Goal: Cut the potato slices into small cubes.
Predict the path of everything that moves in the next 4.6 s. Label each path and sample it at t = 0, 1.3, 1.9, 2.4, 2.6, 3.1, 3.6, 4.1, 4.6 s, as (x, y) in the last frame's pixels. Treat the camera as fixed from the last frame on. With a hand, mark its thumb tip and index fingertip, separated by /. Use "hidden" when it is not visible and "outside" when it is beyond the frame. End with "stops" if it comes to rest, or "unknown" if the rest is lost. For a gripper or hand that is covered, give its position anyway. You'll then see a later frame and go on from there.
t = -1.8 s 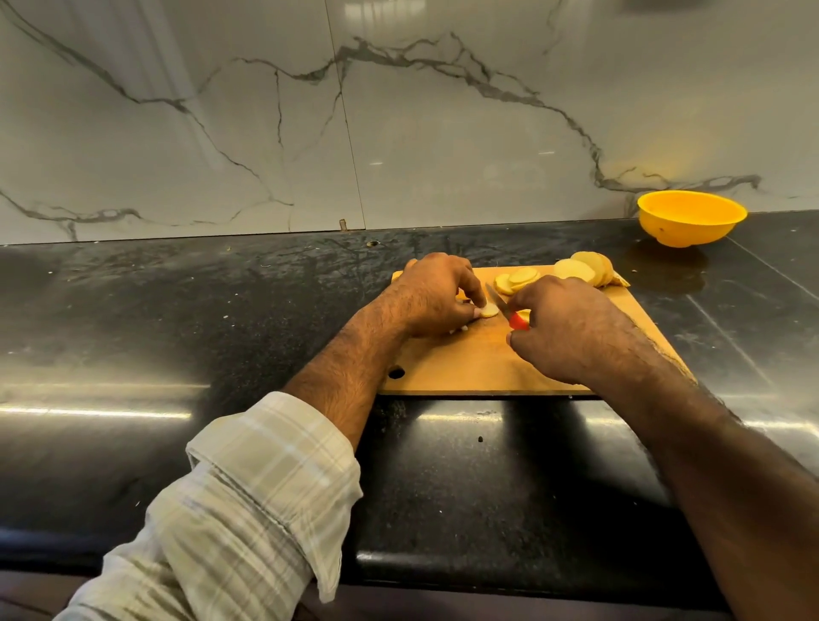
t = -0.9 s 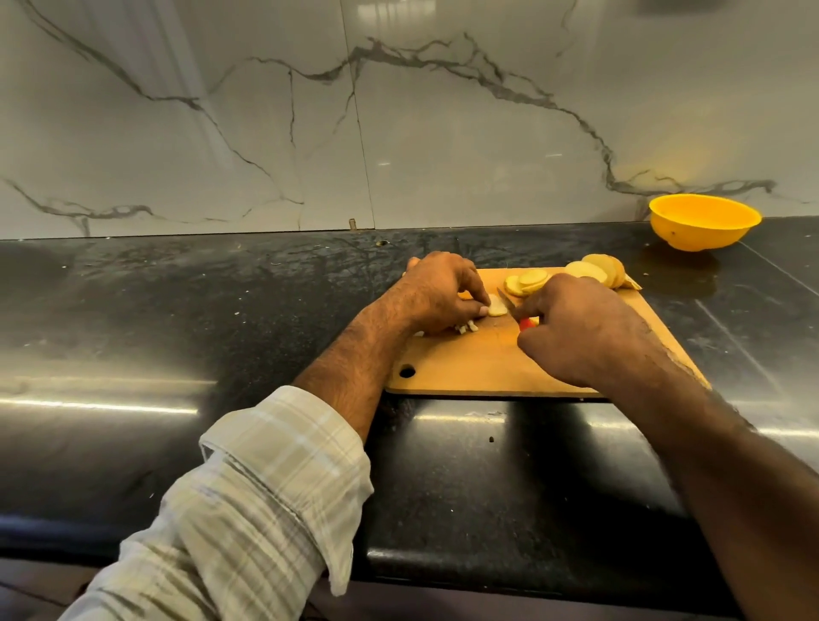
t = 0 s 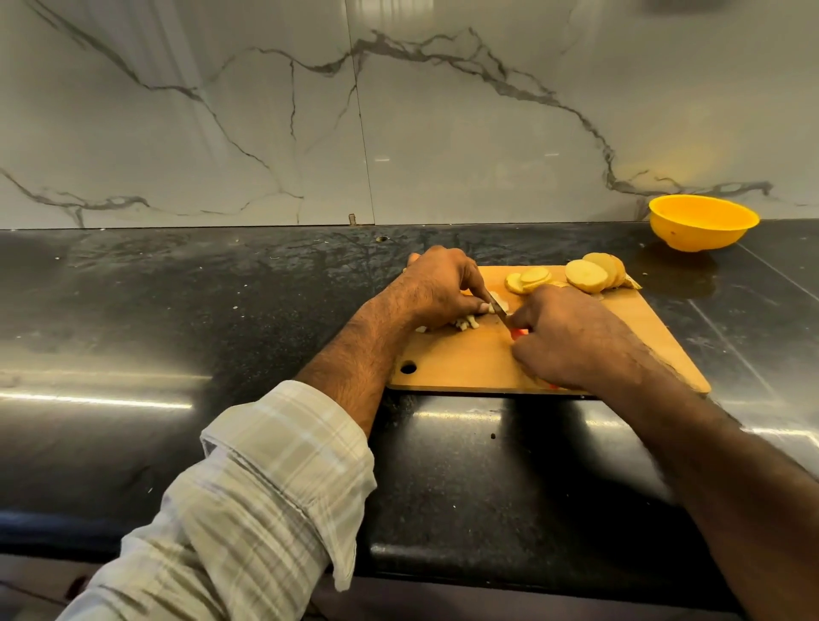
small knife with red handle: (511, 327) (520, 310) (531, 313) (528, 314) (529, 313) (527, 312) (530, 311) (530, 312) (537, 306)
left hand: (484, 306)/(484, 305) (482, 300)/(474, 300) (492, 301)/(486, 281) (478, 297)/(487, 281) (471, 292)/(482, 280) (479, 284)/(485, 279) (467, 280)/(475, 281) (491, 295)/(481, 289) (474, 291)/(482, 285)
right hand: (511, 338)/(504, 312) (528, 318)/(515, 297) (535, 324)/(526, 294) (527, 327)/(521, 295) (528, 324)/(522, 293) (525, 322)/(518, 294) (529, 319)/(522, 291) (528, 323)/(522, 292) (531, 320)/(530, 290)

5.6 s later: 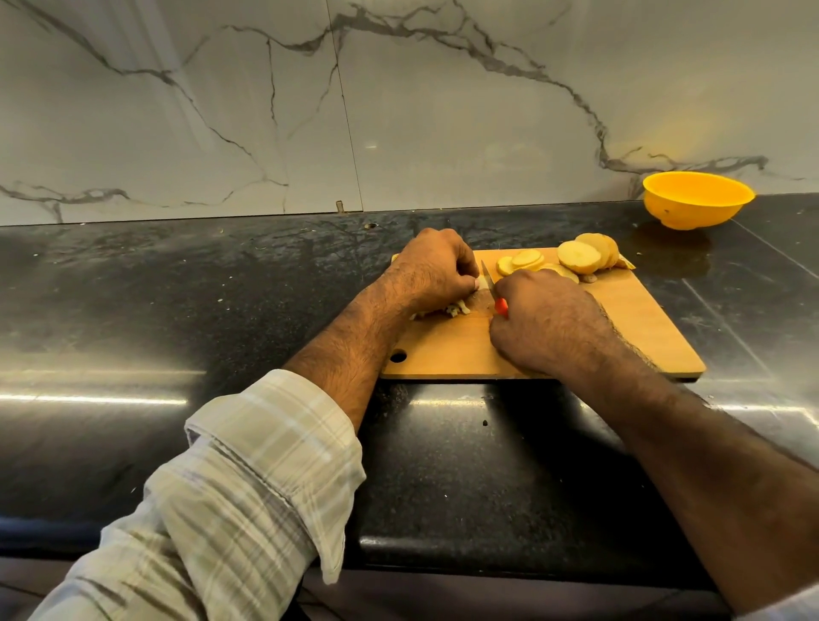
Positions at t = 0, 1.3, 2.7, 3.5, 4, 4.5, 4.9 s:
small knife with red handle: (499, 301) (486, 298) (483, 301) (516, 294) (498, 305) (511, 300) (489, 305)
potato slice: (482, 283) (480, 283) (473, 283) (472, 283) (467, 283) (460, 284) hidden
left hand: (474, 279)/(474, 274) (468, 279)/(471, 278) (454, 274)/(462, 260) (456, 265)/(455, 251) (445, 254)/(440, 258) (449, 246)/(439, 257) (449, 247)/(439, 257)
right hand: (492, 320)/(496, 290) (485, 306)/(484, 294) (483, 307)/(481, 281) (517, 302)/(511, 281) (499, 310)/(495, 286) (505, 304)/(506, 280) (484, 306)/(485, 280)

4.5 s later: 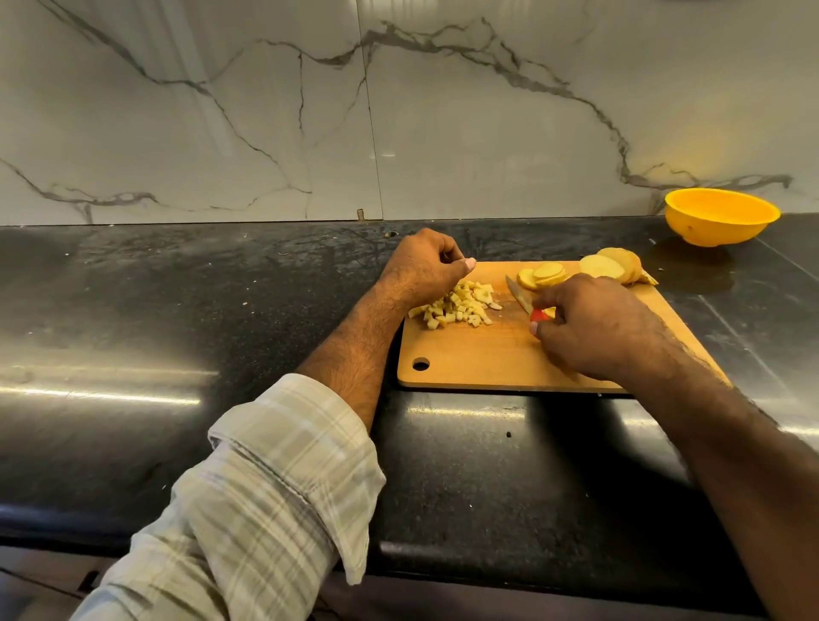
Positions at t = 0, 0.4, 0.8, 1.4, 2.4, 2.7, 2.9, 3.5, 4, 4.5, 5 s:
small knife with red handle: (534, 312) (511, 316) (534, 283) (602, 265) (543, 325) (559, 318) (551, 314) (539, 313) (538, 314) (534, 323) (527, 322)
potato slice: hidden hidden hidden (566, 306) (480, 253) (530, 300) (517, 298) stops
left hand: (471, 257)/(460, 267) (471, 258)/(460, 267) (464, 256)/(459, 259) (576, 309)/(547, 297) (476, 256)/(472, 236) (524, 298)/(528, 285) (513, 292)/(508, 289) (514, 288)/(503, 294) (508, 292)/(510, 294) stops
right hand: (528, 316)/(529, 292) (508, 318)/(508, 292) (535, 292)/(539, 268) (607, 268)/(607, 265) (549, 324)/(543, 315) (561, 318)/(567, 310) (548, 324)/(554, 308) (537, 328)/(536, 299) (537, 326)/(531, 302) (530, 332)/(527, 305) (523, 331)/(517, 303)

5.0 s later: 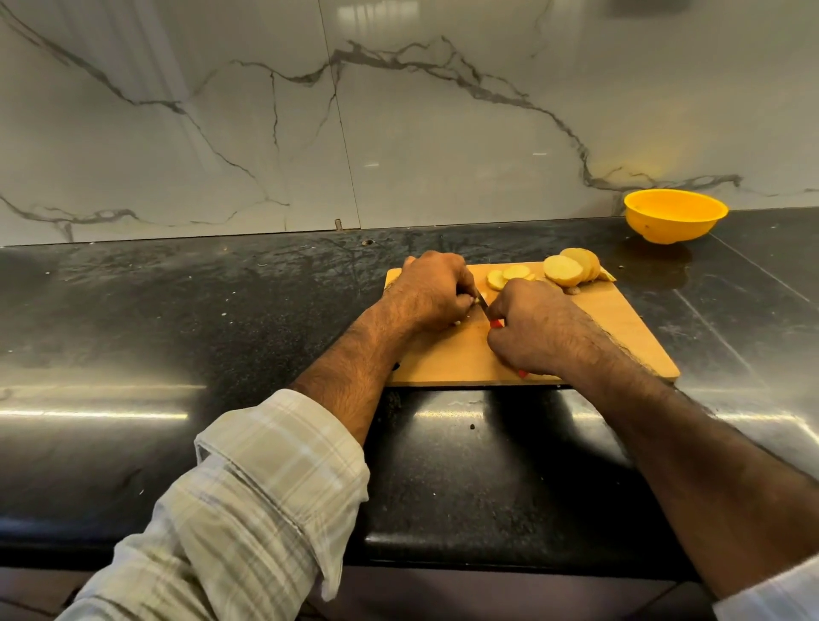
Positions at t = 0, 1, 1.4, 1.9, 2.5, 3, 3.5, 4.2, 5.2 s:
small knife with red handle: (493, 320) (480, 324) (489, 303) (503, 314) (496, 309) (484, 306) (468, 299) (473, 317) (471, 317)
potato slice: (477, 300) (474, 299) (468, 299) (477, 297) (464, 295) (464, 295) (462, 296) (463, 295) (448, 299)
left hand: (471, 296)/(474, 296) (455, 295)/(459, 298) (447, 286)/(451, 289) (470, 290)/(473, 286) (450, 280)/(461, 264) (458, 293)/(462, 268) (461, 293)/(459, 297) (456, 291)/(454, 293) (449, 275)/(447, 278)
right hand: (488, 329)/(483, 303) (474, 337)/(475, 311) (490, 311)/(488, 290) (499, 326)/(500, 301) (491, 322)/(493, 295) (479, 315)/(483, 292) (467, 320)/(473, 301) (467, 326)/(471, 306) (468, 321)/(468, 299)

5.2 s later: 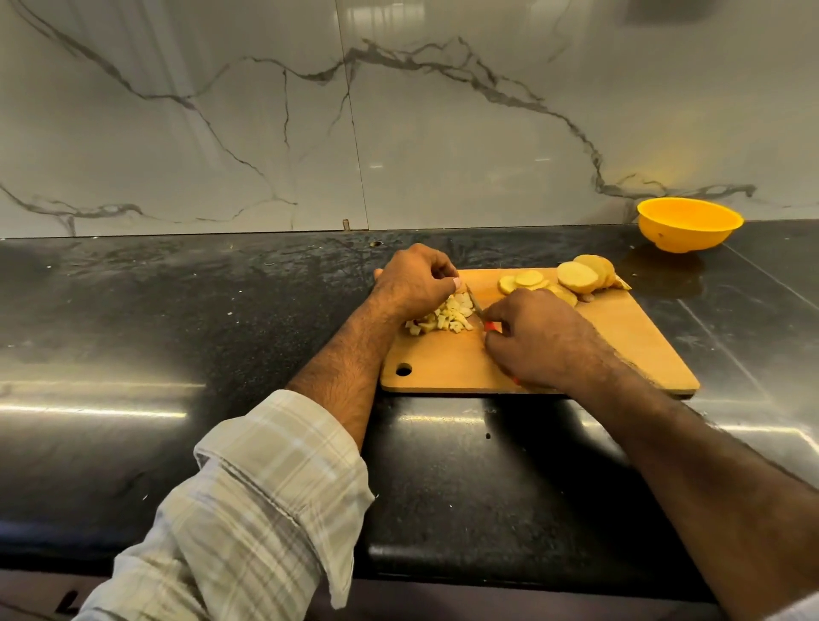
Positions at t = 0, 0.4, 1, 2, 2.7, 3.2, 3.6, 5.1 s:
small knife with red handle: (485, 323) (488, 310) (579, 267) (528, 314) (523, 313) (525, 311) (528, 310) (532, 328)
potato slice: hidden hidden (540, 313) (497, 306) (490, 302) (488, 302) (489, 298) (501, 301)
left hand: (462, 279)/(459, 282) (455, 266)/(456, 270) (560, 318)/(525, 306) (497, 290)/(489, 292) (504, 307)/(486, 291) (498, 308)/(486, 286) (498, 315)/(491, 274) (488, 301)/(492, 297)
right hand: (482, 327)/(481, 304) (488, 311)/(485, 293) (589, 269)/(584, 270) (526, 321)/(539, 312) (525, 323)/(523, 300) (526, 321)/(525, 294) (529, 318)/(528, 293) (538, 341)/(532, 329)

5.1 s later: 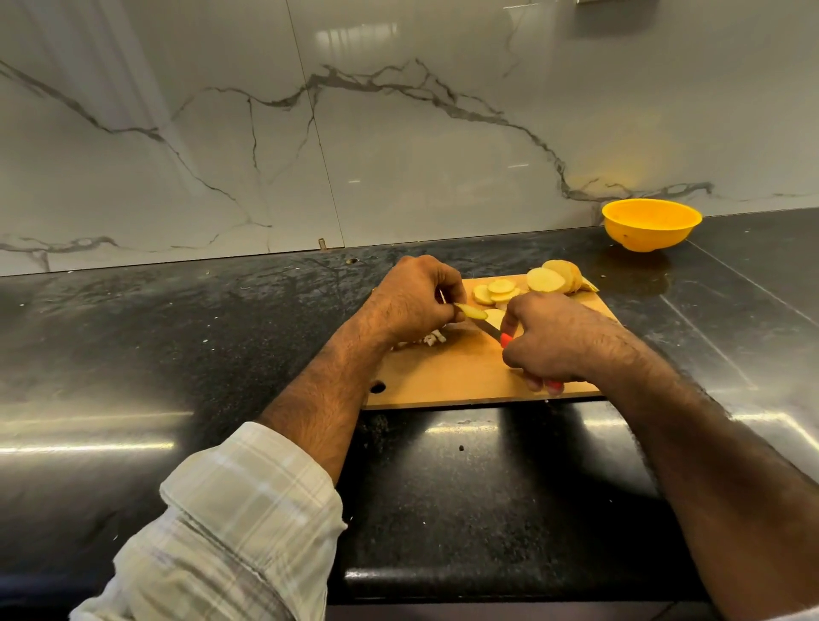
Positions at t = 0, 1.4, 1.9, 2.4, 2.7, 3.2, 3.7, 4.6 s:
small knife with red handle: (502, 337) (498, 315) (491, 327) (484, 332) (484, 329) (478, 333) (475, 336) (469, 334)
right hand: (507, 350)/(501, 337) (503, 327)/(499, 307) (486, 338)/(485, 313) (480, 342)/(477, 318) (480, 342)/(479, 324) (473, 342)/(473, 316) (470, 352)/(470, 328) (460, 344)/(462, 321)

